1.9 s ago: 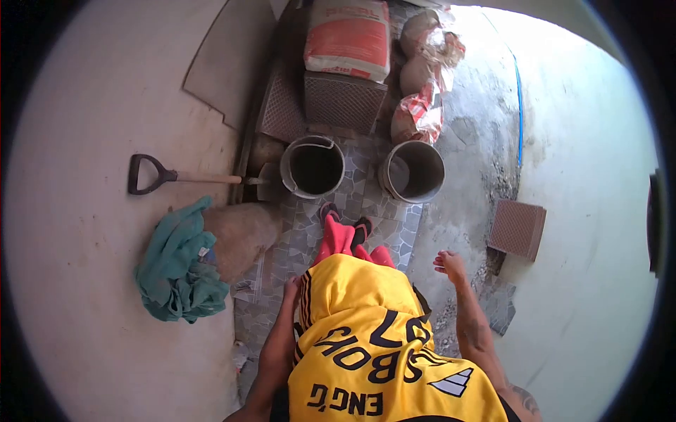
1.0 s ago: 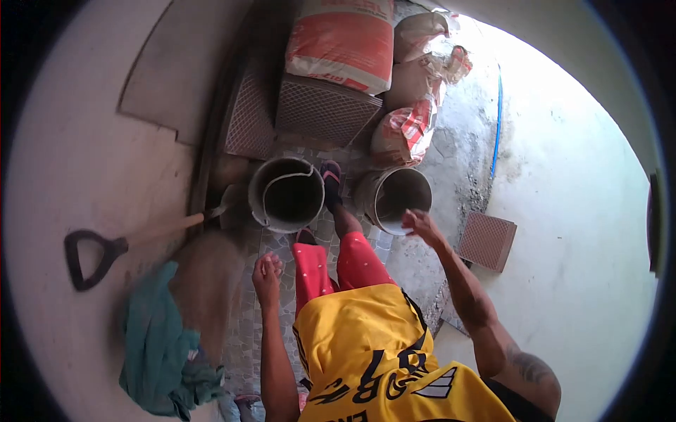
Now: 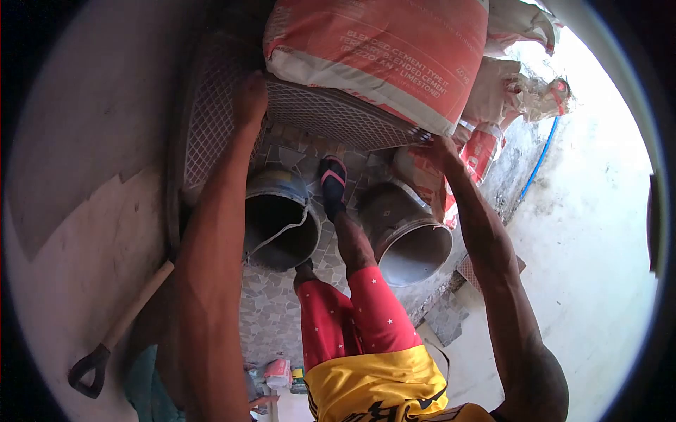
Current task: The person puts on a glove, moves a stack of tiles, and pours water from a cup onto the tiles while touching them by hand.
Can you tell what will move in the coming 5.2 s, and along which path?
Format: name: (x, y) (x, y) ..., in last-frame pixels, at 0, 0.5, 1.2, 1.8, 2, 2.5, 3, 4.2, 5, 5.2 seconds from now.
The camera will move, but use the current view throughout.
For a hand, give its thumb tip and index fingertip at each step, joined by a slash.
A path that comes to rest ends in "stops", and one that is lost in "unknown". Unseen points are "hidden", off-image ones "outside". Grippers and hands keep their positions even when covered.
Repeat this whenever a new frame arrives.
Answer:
stack of stone-pattern tiles: (338, 119) (335, 121) (332, 146) (314, 172) (311, 174) (323, 183) (335, 287) (338, 357) (406, 363) (417, 360)
left hand: (258, 74)/(259, 78) (274, 65)/(274, 59) (265, 101)/(254, 103) (266, 144)/(250, 151) (261, 145)/(244, 152) (253, 176)/(242, 191) (260, 339)/(252, 340) (341, 382)/(331, 375) (433, 375)/(425, 371) (443, 370)/(437, 366)
right hand: (429, 123)/(419, 126) (421, 126)/(410, 122) (410, 158)/(400, 160) (375, 184)/(365, 197) (376, 187)/(366, 201) (394, 209)/(397, 206) (417, 341)/(405, 344) (343, 387)/(331, 384) (399, 388)/(391, 386) (412, 387)/(403, 385)

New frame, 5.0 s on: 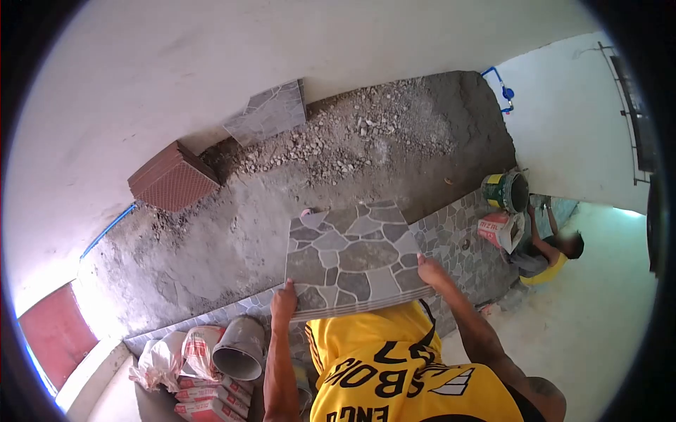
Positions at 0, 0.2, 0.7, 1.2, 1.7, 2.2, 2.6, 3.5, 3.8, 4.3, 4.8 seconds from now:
stack of stone-pattern tiles: (354, 260) (352, 232) (372, 159) (381, 127) (381, 126) (372, 100) (369, 93) stops
left hand: (290, 281)/(290, 297) (286, 247)/(285, 266) (326, 160)/(326, 174) (346, 125)/(343, 131) (345, 131)/(344, 131) (345, 93)/(338, 87) (348, 73)/(338, 79) (345, 71)/(336, 80) (342, 71)/(335, 79) (385, 155)/(386, 162) (334, 182)/(334, 182)
right hand: (419, 254)/(420, 266) (419, 214)/(421, 231) (419, 117)/(428, 126) (411, 94)/(417, 101) (410, 94)/(414, 101) (401, 68)/(404, 73) (394, 59)/(399, 65) (393, 57)/(396, 60) (394, 58)/(398, 63) (396, 132)/(401, 136) (393, 126)/(396, 129)

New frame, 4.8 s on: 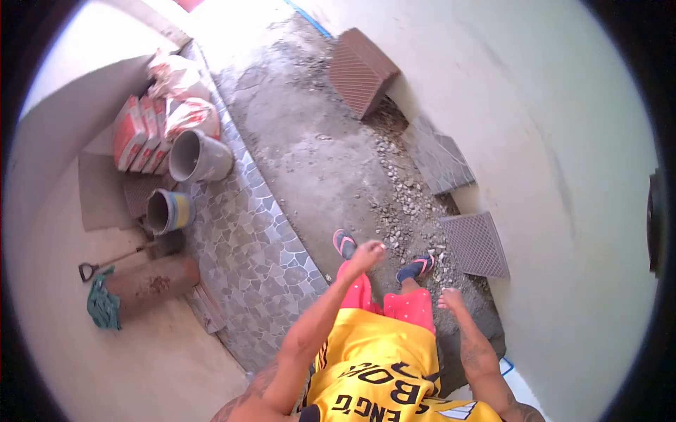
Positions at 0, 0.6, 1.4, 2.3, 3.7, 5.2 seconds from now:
bucket with white handle and yellow label: (169, 211) (169, 211) (169, 211) (169, 211) (170, 206) (175, 161)
left hand: (381, 246)/(381, 244) (256, 314)/(259, 313) (259, 293)/(267, 290) (199, 258)/(202, 259) (163, 258)/(168, 258) (149, 263)/(156, 263)
right hand: (442, 287)/(440, 289) (408, 232)/(412, 237) (250, 155)/(259, 158) (164, 160)/(167, 160) (140, 208)/(144, 203) (147, 165)/(150, 163)

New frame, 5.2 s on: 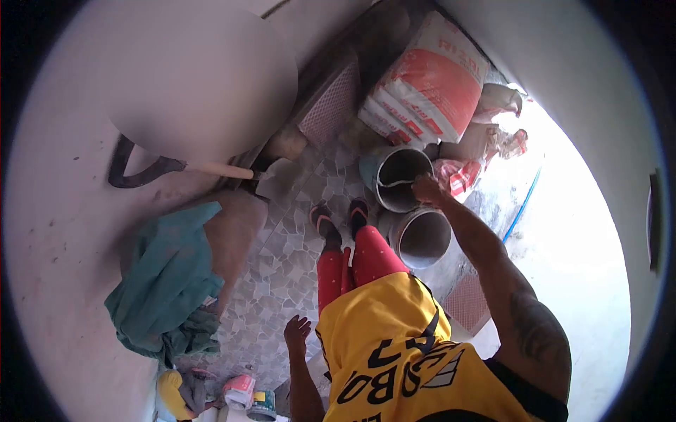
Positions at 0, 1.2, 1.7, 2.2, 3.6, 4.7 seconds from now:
stack of stone-pattern tiles: (332, 105) (330, 108) (336, 109) (346, 116) (343, 125) (344, 165)
bucket with white handle and yellow label: (399, 178) (397, 164) stops
left hand: (296, 320)/(298, 315) (296, 122)/(288, 132) (315, 127)/(303, 132) (313, 130)/(315, 140) (312, 137)/(326, 142) (320, 208)/(326, 209)
right hand: (415, 193)/(416, 190) (338, 64)/(339, 57) (351, 68)/(347, 63) (361, 76)/(363, 74) (360, 84)/(363, 83) (376, 119)/(376, 117)

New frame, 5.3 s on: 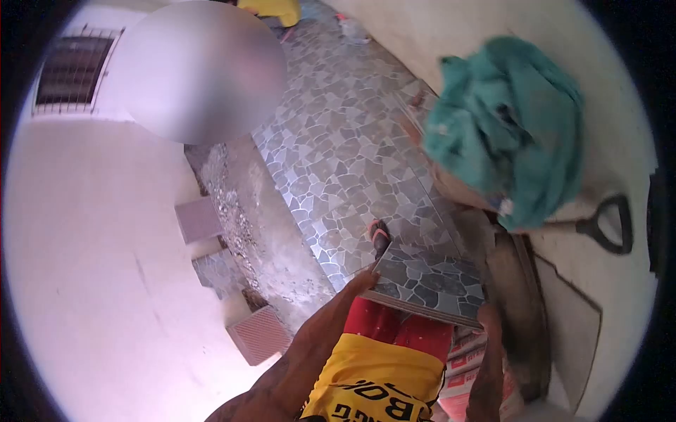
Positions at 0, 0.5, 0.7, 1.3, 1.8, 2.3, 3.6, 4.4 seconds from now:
stack of stone-pattern tiles: (428, 285) (378, 270) (354, 261) (269, 219) (228, 186) (200, 182) (183, 202) (199, 206)
left hand: (380, 272)/(377, 273) (316, 274)/(320, 282) (303, 284)/(309, 289) (244, 274)/(257, 279) (218, 238)/(229, 239) (198, 227)/(208, 226) (190, 220)/(192, 221) (202, 225)/(206, 223)
right hand: (480, 310)/(481, 310) (455, 279)/(457, 278) (422, 247)/(425, 244) (279, 161)/(286, 159) (223, 133)/(230, 132) (191, 143)/(196, 141) (170, 182)/(174, 177) (191, 189)/(194, 186)

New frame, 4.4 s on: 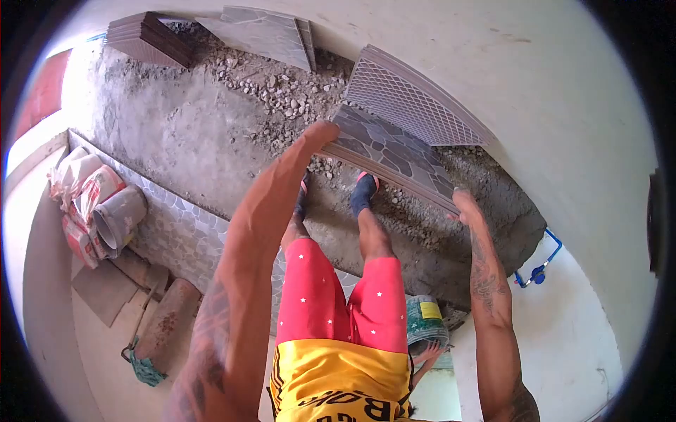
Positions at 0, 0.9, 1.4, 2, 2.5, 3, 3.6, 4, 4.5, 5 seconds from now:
stack of stone-pattern tiles: (393, 160) (402, 143) (408, 121) (412, 114) (413, 114) (413, 113) (407, 114) stops
left hand: (338, 128)/(333, 135) (355, 114)/(353, 105) (378, 82)/(366, 83) (386, 72)/(366, 76) (390, 71)/(373, 71) (390, 65)/(377, 65) (349, 188)/(337, 185) (314, 280)/(327, 258) (172, 291)/(181, 288) (149, 285)/(154, 285)
right hand: (454, 189)/(449, 194) (461, 169)/(454, 175) (467, 142)/(473, 151) (475, 135)/(480, 145) (475, 133)/(481, 142) (476, 132)/(482, 141) (439, 186)/(428, 199) (331, 236)/(328, 241) (303, 261)/(324, 263) (171, 214)/(181, 227)

